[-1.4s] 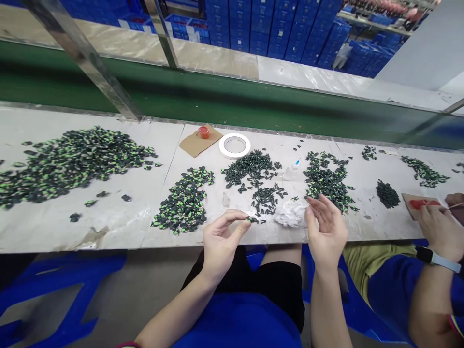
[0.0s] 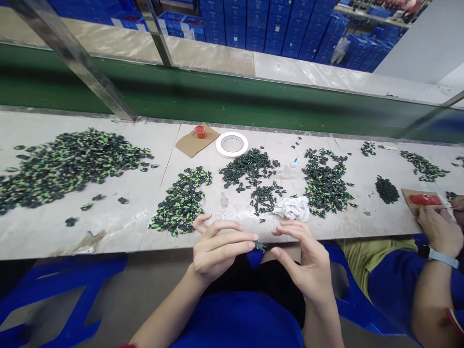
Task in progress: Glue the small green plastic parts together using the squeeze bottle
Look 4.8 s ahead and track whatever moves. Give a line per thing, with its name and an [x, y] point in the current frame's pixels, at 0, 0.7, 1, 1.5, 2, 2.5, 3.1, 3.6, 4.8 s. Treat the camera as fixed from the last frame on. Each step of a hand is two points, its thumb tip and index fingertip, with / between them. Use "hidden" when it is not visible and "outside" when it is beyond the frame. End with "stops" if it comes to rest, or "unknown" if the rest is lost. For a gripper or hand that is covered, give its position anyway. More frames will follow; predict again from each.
crumpled white cloth: [293, 208] [292, 208] [300, 214] [268, 249] [268, 263] [272, 251] [263, 256] [268, 248] [279, 249]
small dark green plastic part: [260, 246] [253, 230] [258, 224] [264, 230] [267, 242] [266, 238] [265, 237] [259, 224] [262, 226]
left hand: [240, 239]/[254, 248] [247, 229]/[247, 230] [256, 227]/[251, 225] [262, 225]/[260, 230] [268, 242]/[266, 243] [260, 235]/[264, 237] [266, 245]/[265, 239] [254, 226]/[256, 225] [260, 229]/[258, 224]
right hand: [275, 244]/[278, 231] [299, 217]/[297, 213] [310, 219]/[310, 217] [281, 247]/[279, 247] [270, 247]/[273, 243] [274, 239]/[279, 219] [267, 244]/[293, 230] [273, 238]/[296, 230] [276, 239]/[301, 240]

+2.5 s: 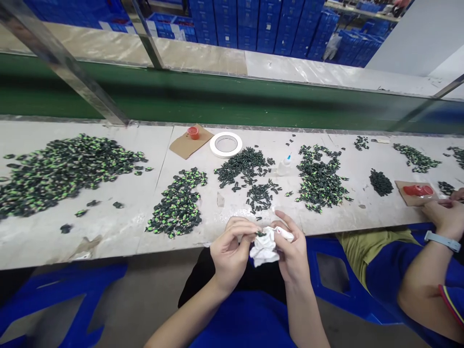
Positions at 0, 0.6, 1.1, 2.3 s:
crumpled white cloth: [266, 246] [256, 251] [263, 244] [273, 244]
small dark green plastic part: [260, 234] [260, 233] [254, 221] [258, 223]
left hand: [255, 232]/[259, 233] [261, 240]/[259, 235] [250, 223]/[251, 222] [255, 226]/[253, 222]
right hand: [269, 235]/[275, 216] [262, 240]/[287, 225] [269, 234]/[291, 226] [271, 235]/[296, 234]

